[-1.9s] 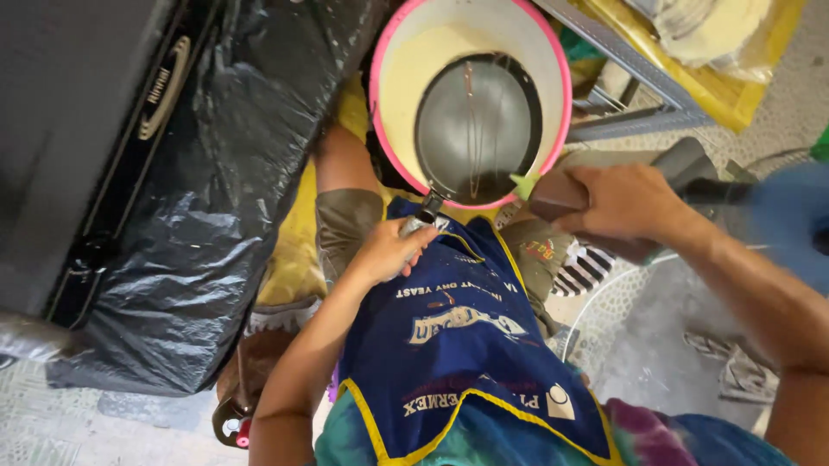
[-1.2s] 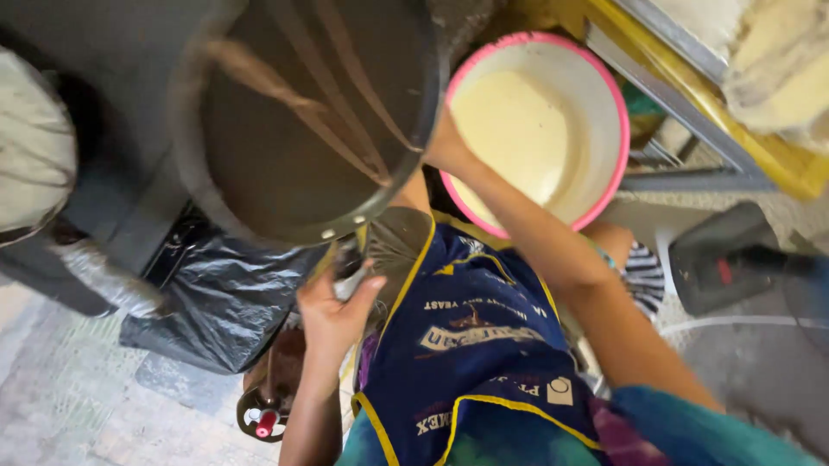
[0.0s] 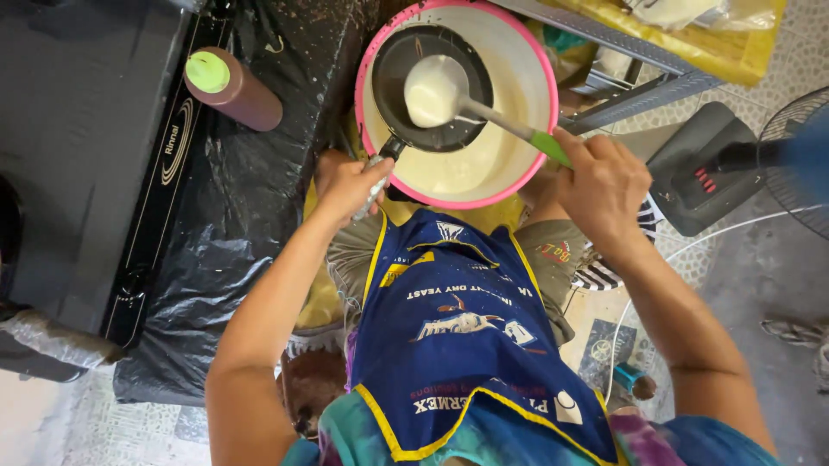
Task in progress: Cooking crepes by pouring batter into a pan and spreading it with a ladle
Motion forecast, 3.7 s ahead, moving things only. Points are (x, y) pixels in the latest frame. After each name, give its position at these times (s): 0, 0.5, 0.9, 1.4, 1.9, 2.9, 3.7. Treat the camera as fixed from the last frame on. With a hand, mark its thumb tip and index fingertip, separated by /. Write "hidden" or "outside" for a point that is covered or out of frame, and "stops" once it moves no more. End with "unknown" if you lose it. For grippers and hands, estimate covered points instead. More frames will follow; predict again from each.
ladle with green handle: (486, 113) (487, 54) (485, 99) (526, 74) (547, 65) (501, 174) (441, 199)
black frying pan with wrapped handle: (431, 88) (413, 70) (460, 54) (494, 95) (500, 93) (455, 103) (397, 115)
left hand: (392, 161)/(386, 182) (389, 166)/(399, 189) (435, 143)/(440, 170) (440, 185)/(431, 203) (449, 194)/(444, 210) (383, 177)/(369, 166) (419, 205)/(409, 206)
right hand: (572, 164)/(559, 133) (569, 122)/(558, 88) (568, 165)/(557, 134) (571, 159)/(580, 125) (591, 163)/(600, 127) (532, 194)/(530, 187) (409, 214)/(418, 198)

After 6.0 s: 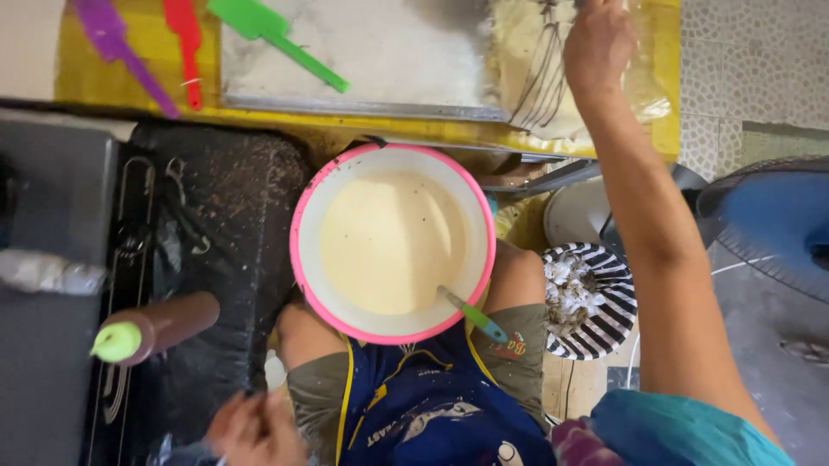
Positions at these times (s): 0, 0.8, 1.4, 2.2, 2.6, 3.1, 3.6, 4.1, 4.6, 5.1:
brown squeeze bottle with green cap: (155, 328) (169, 303) (409, 299) (304, 269) (229, 308) (147, 352) stops
ladle with green handle: (469, 312) (469, 312) (469, 312) (469, 312) (469, 312) (455, 293) (458, 304) (395, 276) (402, 304) (420, 265)
black frying pan with wrapped handle: hidden outside (368, 323) (177, 358) outside (344, 301) (342, 287) (308, 279) (344, 245) (401, 283)
left hand: (290, 389)/(262, 384) outside (378, 399)/(381, 409) (288, 455)/outside outside (341, 379)/(326, 392) (328, 351)/(316, 363) (313, 340)/(324, 351) (378, 331)/(390, 341) (384, 348)/(382, 361)
right hand: (581, 26)/outside (172, 345)/(170, 272) (417, 339)/(412, 278) (285, 302)/(292, 238) (221, 373)/(201, 314) (498, 286)/(501, 286) (543, 315)/(529, 290) (491, 299)/(473, 275) (504, 335)/(485, 312) (490, 311)/(491, 285)

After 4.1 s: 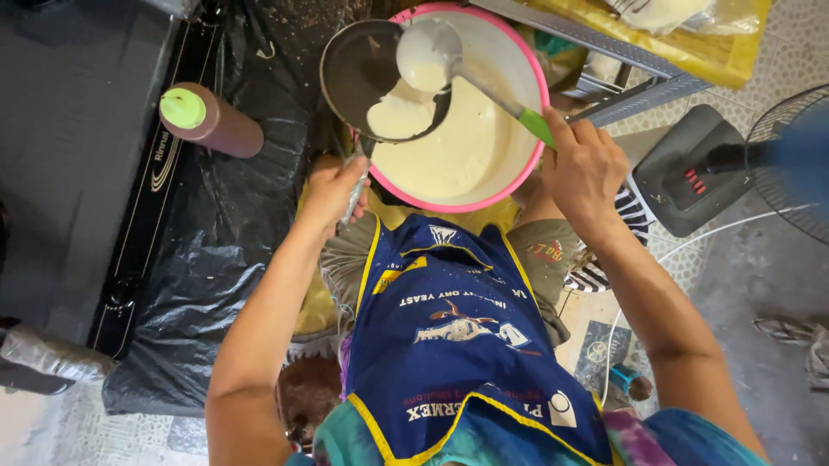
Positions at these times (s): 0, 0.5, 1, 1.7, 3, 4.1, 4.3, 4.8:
ladle with green handle: (479, 85) (483, 111) (493, 100) (529, 97) (518, 197) stops
black frying pan with wrapped handle: (386, 80) (421, 69) (467, 117) (465, 108) (413, 88) outside (160, 2) (160, 2)
left hand: (366, 161)/(369, 183) (421, 181)/(428, 197) (427, 192)/(419, 210) (421, 199)/(412, 211) (389, 190)/(379, 201) outside (132, 5)/(176, 9) (381, 153)/(397, 149)
right hand: (553, 145)/(547, 111) (563, 174)/(554, 143) (541, 170)/(551, 142) (569, 172)/(585, 144) (425, 136)/(429, 123) (581, 16)/(536, 6) (674, 26)/(654, 2) outside

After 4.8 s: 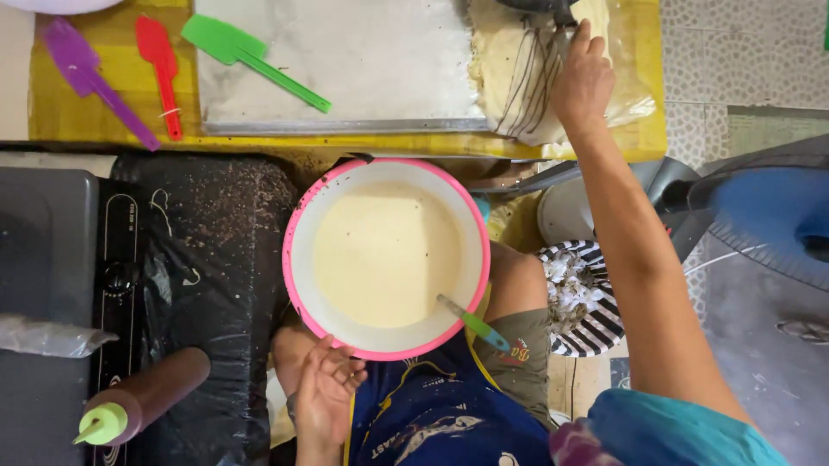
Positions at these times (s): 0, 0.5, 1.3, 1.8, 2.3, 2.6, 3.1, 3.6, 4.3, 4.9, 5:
brown squeeze bottle with green cap: (143, 395) (143, 395) (180, 352) (201, 328) (413, 328) (449, 352) (293, 313) (226, 340) (145, 373) stops
ladle with green handle: (471, 322) (471, 322) (471, 322) (471, 322) (471, 322) (471, 322) (471, 322) (474, 304) (478, 279) (395, 279) (390, 270)
black frying pan with wrapped handle: (538, 5) (548, 11) (96, 350) outside (386, 326) (394, 323) (165, 379) (194, 386) (346, 293) (308, 284) (296, 284)
left hand: (315, 357)/(332, 339) (340, 350)/(353, 337) (307, 417)/(285, 398) outside (386, 426)/(381, 434) (392, 425)/(386, 432) outside outside (326, 393)/(304, 387) (313, 366)/(321, 377) (304, 367)/(316, 377)
right hand: (573, 78)/(589, 19) (582, 74)/(595, 13) (302, 389)/(304, 406) (205, 357)/(202, 322) (429, 363)/(413, 302) (446, 389)/(451, 319) (285, 341)/(285, 279) (328, 336)/(325, 308) (546, 303)/(546, 300) (491, 335)/(467, 313) (483, 324)/(462, 304)

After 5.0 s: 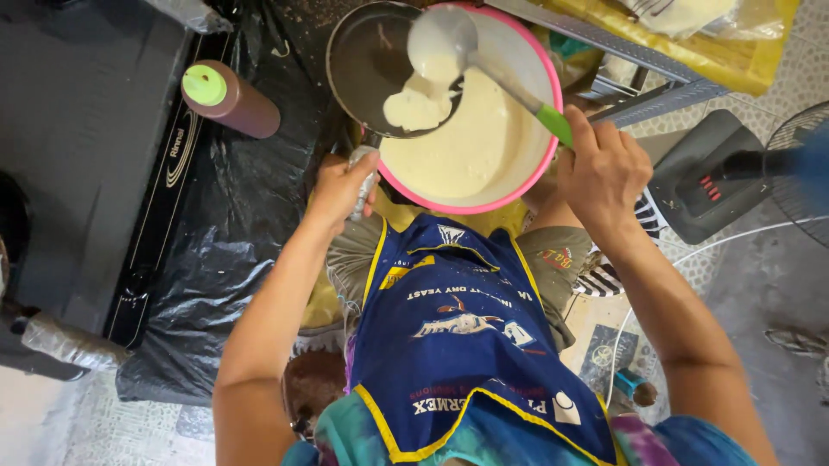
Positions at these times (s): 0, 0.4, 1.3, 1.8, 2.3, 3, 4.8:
ladle with green handle: (492, 80) (484, 79) (542, 85) (516, 95) (506, 173) (486, 199) (519, 198)
black frying pan with wrapped handle: (67, 342) (67, 342) (67, 342) (67, 342) (67, 342) (67, 342) outside
black frying pan with wrapped handle: (394, 70) (412, 66) (475, 103) (494, 98) (466, 121) (428, 94) hidden
left hand: (377, 153)/(378, 176) (409, 178)/(418, 192) (433, 198)/(428, 209) (442, 197)/(439, 213) (392, 186)/(369, 172) (401, 193)/(387, 194) unknown
right hand: (574, 144)/(569, 109) (579, 158)/(571, 121) (593, 176)/(604, 138) (576, 165)/(588, 137) (535, 200)/(534, 189) (484, 214)/(490, 185) outside

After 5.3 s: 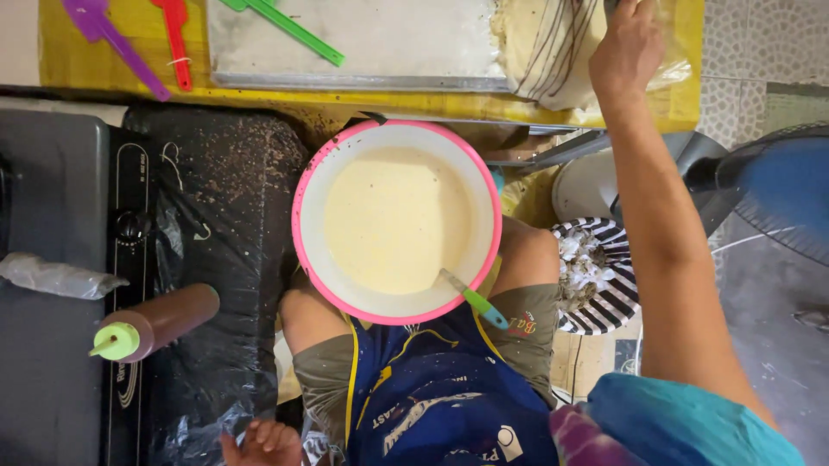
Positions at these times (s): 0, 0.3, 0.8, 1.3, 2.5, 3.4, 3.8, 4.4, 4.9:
brown squeeze bottle with green cap: (155, 322) (155, 322) (153, 318) (150, 314) (441, 330) (160, 333) stops
ladle with green handle: (473, 298) (473, 298) (473, 298) (473, 298) (473, 298) (435, 284) (466, 265) (411, 308) (365, 278)
black frying pan with wrapped handle: (614, 6) (465, 87) (82, 294) (67, 446) (355, 281) (279, 305) (351, 270) (362, 253) (319, 242)
left hand: (226, 429)/(260, 420) (248, 424)/(276, 422) (344, 381)/(287, 346) outside (352, 400)/(359, 410) (324, 446)/(312, 453) (342, 367)/(323, 383) (337, 336)/(339, 348) (324, 341)/(344, 351)
right hand: (618, 48)/outside (623, 17)/(618, 21) (300, 345)/(279, 334) (145, 364)/(137, 285) (407, 370)/(421, 292) (439, 285)/(441, 271) (522, 265)/(521, 258) (503, 314)/(494, 293) (475, 287)/(460, 270)

